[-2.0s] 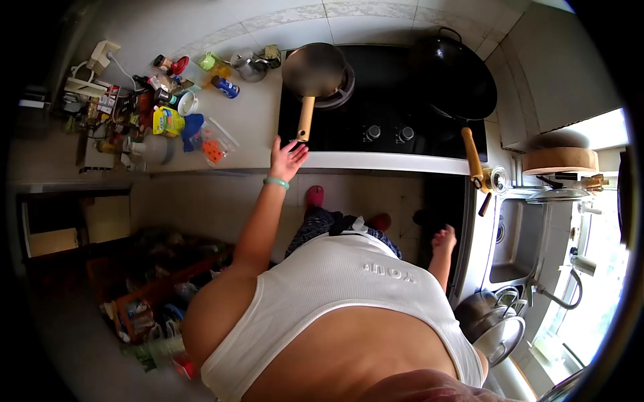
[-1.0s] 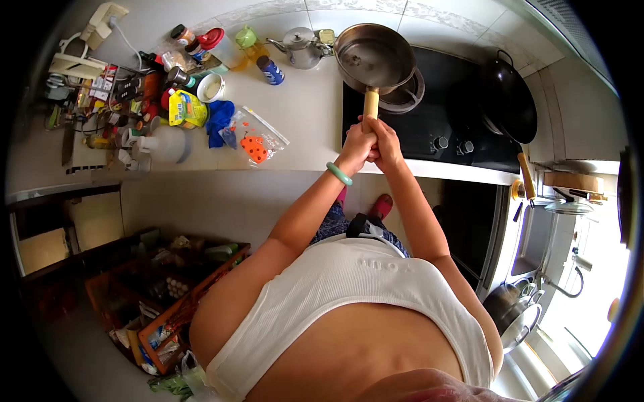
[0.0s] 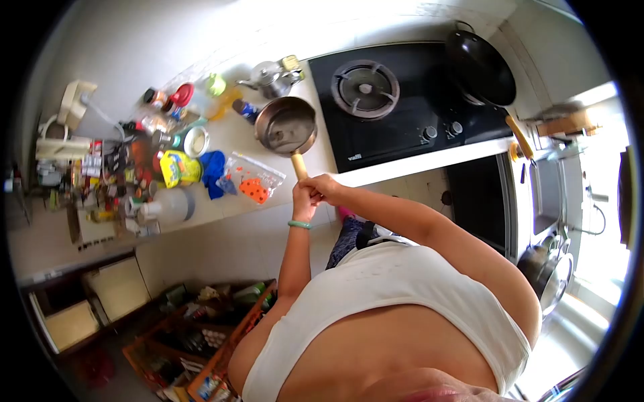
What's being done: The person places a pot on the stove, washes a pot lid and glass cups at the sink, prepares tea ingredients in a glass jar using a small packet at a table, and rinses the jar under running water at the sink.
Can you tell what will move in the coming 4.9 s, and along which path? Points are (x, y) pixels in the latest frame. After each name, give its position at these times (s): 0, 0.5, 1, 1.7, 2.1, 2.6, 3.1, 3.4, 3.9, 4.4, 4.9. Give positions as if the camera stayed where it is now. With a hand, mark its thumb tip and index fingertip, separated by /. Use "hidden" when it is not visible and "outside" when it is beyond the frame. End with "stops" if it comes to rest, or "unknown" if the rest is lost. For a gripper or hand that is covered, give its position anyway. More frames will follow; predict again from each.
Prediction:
small steel saucepan with wooden handle: (286, 126) (300, 130) stops
large steel steamer pot: (541, 273) (541, 273) (541, 273) (545, 278) (561, 268) (526, 191) (383, 76) (366, 68) (367, 65) (367, 64) (377, 58)
steel pot lid: (556, 281) (556, 281) (556, 281) (556, 282) (576, 272) (557, 192) (390, 51) (363, 45) (365, 45) (371, 42) (371, 42)
left hand: (313, 180)/(313, 184) (315, 186)/(313, 188) (528, 253)/(530, 246) (561, 244)/(560, 244) (578, 237)/(573, 235) (521, 99)/(509, 116) (296, 57)/(301, 64) (284, 63)/(291, 66) (288, 66)/(296, 69) (293, 60)/(283, 60) (301, 70)/(280, 58)
right hand: (300, 182)/(305, 190) (411, 197)/(403, 202) (543, 331)/(536, 328) (547, 322)/(535, 313) (572, 310)/(568, 298) (595, 232)/(581, 215) (472, 52)/(460, 60) (436, 34)/(430, 51) (433, 32)/(425, 49) (445, 40)/(459, 35) (343, 63)/(337, 61)

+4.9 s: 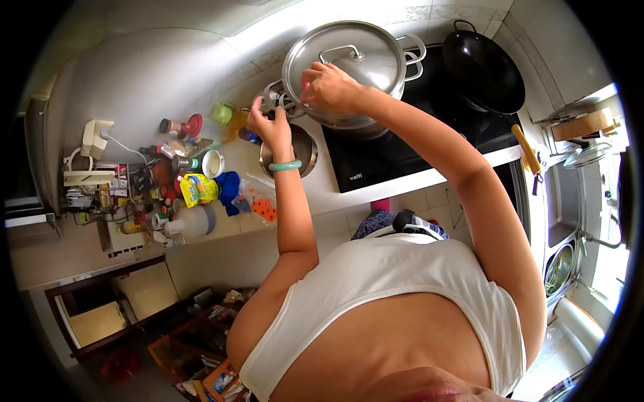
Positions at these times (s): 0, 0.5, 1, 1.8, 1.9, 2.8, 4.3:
steel pot lid: (344, 68) (343, 69) (344, 63) (545, 202) (554, 217) (573, 198) (564, 198)
small grey dishcloth: (548, 201) (548, 201) (548, 201) (548, 201) (548, 201) (548, 201) (571, 202)
metal faucet lever: hidden hidden hidden (594, 258) (594, 258) (583, 247) (584, 248)
left hand: (280, 108)/(260, 99) (281, 102)/(268, 93) (267, 103)/(253, 91) (549, 181)/(551, 175) (565, 198)/(566, 196) (586, 198)/(586, 193) (575, 192)/(576, 189)
right hand: (313, 102)/(307, 100) (322, 53)/(318, 33) (322, 52)/(324, 48) (574, 210)/(573, 201) (579, 224)/(580, 217) (580, 249)/(582, 251) (576, 212)/(577, 209)

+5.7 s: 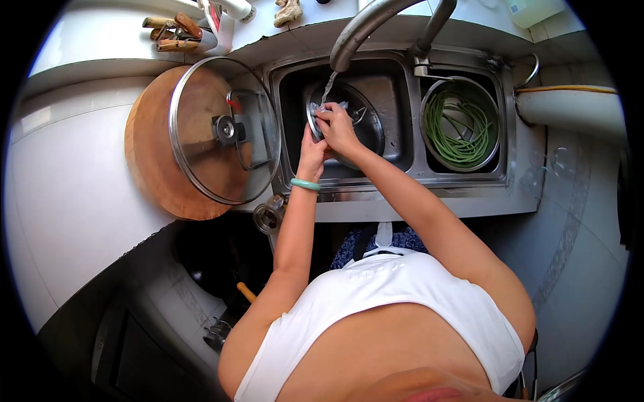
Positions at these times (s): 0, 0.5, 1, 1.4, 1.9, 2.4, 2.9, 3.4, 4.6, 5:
steel pot lid: (350, 119) (344, 122) (343, 118) (339, 122) (332, 113) (343, 122) (350, 125) (346, 120) (347, 123) (342, 128)
small grey dishcloth: (328, 108) (331, 91) (331, 86) (330, 87) (335, 139) (355, 103) (365, 105) (320, 110) (334, 114) (323, 95)
left hand: (333, 140)/(325, 117) (332, 147)/(321, 122) (339, 152)/(326, 127) (338, 158)/(320, 130) (329, 151)/(309, 127) (354, 163)/(326, 139) (322, 141)/(319, 114) (330, 153)/(314, 117) (332, 150)/(314, 119) (332, 158)/(312, 121)
right hand: (319, 117)/(318, 111) (325, 102)/(321, 91) (328, 100)/(326, 89) (327, 102)/(324, 88) (348, 155)/(329, 145) (351, 103)/(359, 102) (373, 101)/(372, 93) (317, 131)/(310, 111) (320, 146)/(308, 121) (330, 103)/(330, 103)

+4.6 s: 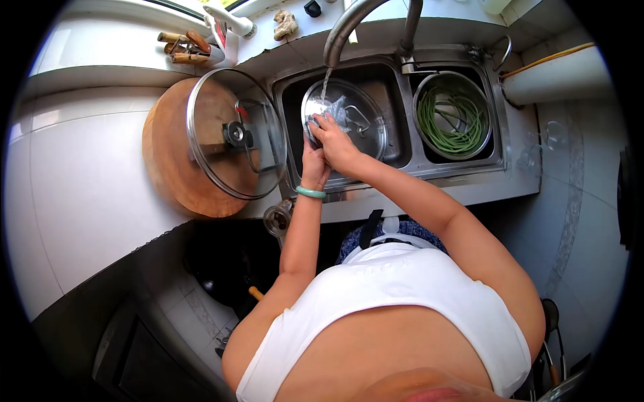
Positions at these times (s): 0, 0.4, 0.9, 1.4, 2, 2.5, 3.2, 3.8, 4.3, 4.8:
steel pot lid: (345, 122) (341, 126) (334, 123) (336, 128) (347, 130) (354, 141) (356, 135) (352, 135) (337, 137) (330, 136)
small grey dishcloth: (333, 113) (321, 97) (342, 112) (346, 127) (329, 137) (327, 106) (330, 89) (331, 95) (362, 111) (349, 85)
left hand: (333, 146)/(316, 120) (335, 154)/(314, 122) (328, 158)/(309, 130) (302, 135)/(310, 129) (331, 159)/(328, 133) (339, 166)/(336, 139) (343, 163)/(337, 136) (341, 164)/(335, 138) (326, 172)/(317, 149) (317, 173)/(308, 152)
right hand: (323, 145)/(310, 122) (329, 106)/(328, 106) (349, 117)/(348, 112) (355, 127)/(346, 122) (328, 151)/(321, 140) (329, 113)/(329, 111) (326, 83)/(331, 82) (331, 101)/(330, 96) (361, 107)/(353, 100) (352, 97)/(344, 87)

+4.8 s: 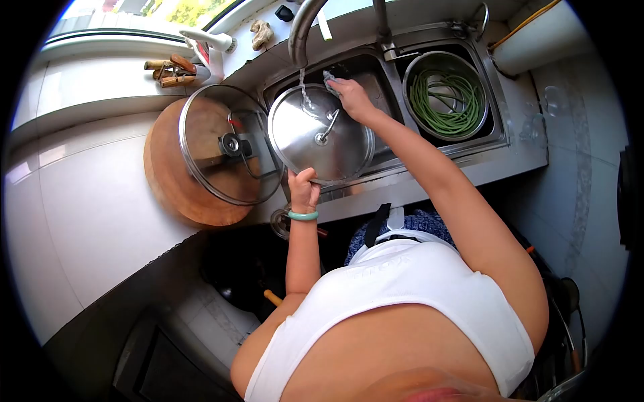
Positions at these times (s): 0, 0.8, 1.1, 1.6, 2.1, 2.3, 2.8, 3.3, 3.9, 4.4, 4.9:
steel pot lid: (321, 134) (311, 110) (315, 107) (307, 118) (301, 140) (309, 155) (332, 148) (325, 262) (263, 370) (260, 356) (263, 357)
small grey dishcloth: (330, 80) (386, 126) (392, 140) (376, 139) stops
left hand: (313, 172)/(302, 151) (309, 151)/(295, 135) (305, 152)/(294, 137) (297, 161)/(285, 144) (295, 170)/(281, 149) (308, 171)/(286, 147) (358, 163)/(323, 149) (324, 306)/(297, 287) (275, 387)/(268, 386) (273, 370)/(266, 373) (275, 370)/(267, 370)
right hand: (338, 92)/(329, 83) (393, 133)/(384, 127) (394, 139)/(389, 137) (389, 108)/(394, 111) (403, 44)/(405, 57) (363, 83)/(369, 82) (343, 155)/(345, 152) (329, 283)/(326, 281) (258, 384)/(254, 380) (258, 370)/(255, 367) (260, 369)/(257, 366)

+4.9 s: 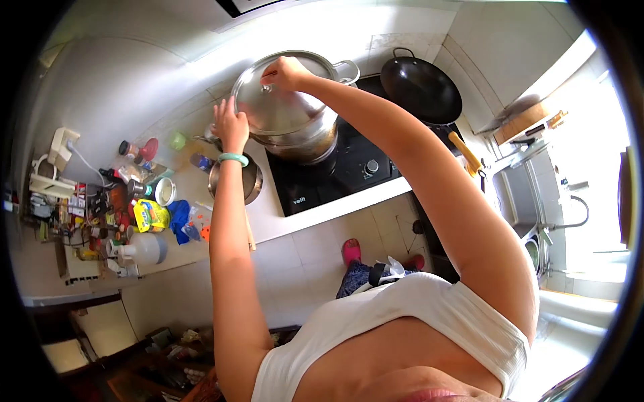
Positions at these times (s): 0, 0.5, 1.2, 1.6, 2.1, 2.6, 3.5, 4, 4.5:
glass teapot with side handle: (482, 164) (482, 164) (482, 164) (486, 164) (497, 171) (526, 203) (540, 222) (529, 235) (521, 246)
left hand: (238, 113)/(232, 98) (260, 125)/(259, 105) (451, 190)/(457, 189) (499, 192)/(504, 188) (498, 176)/(498, 172) (492, 168)/(491, 165) (496, 175)/(498, 168) (517, 237)/(518, 238) (511, 243)/(512, 244)
right hand: (263, 84)/(264, 78) (341, 96)/(346, 89) (487, 203)/(488, 216) (482, 174)/(474, 180) (493, 182)/(487, 191) (520, 213)/(514, 224) (535, 231)/(528, 240) (521, 244)/(513, 249) (511, 255)/(499, 253)

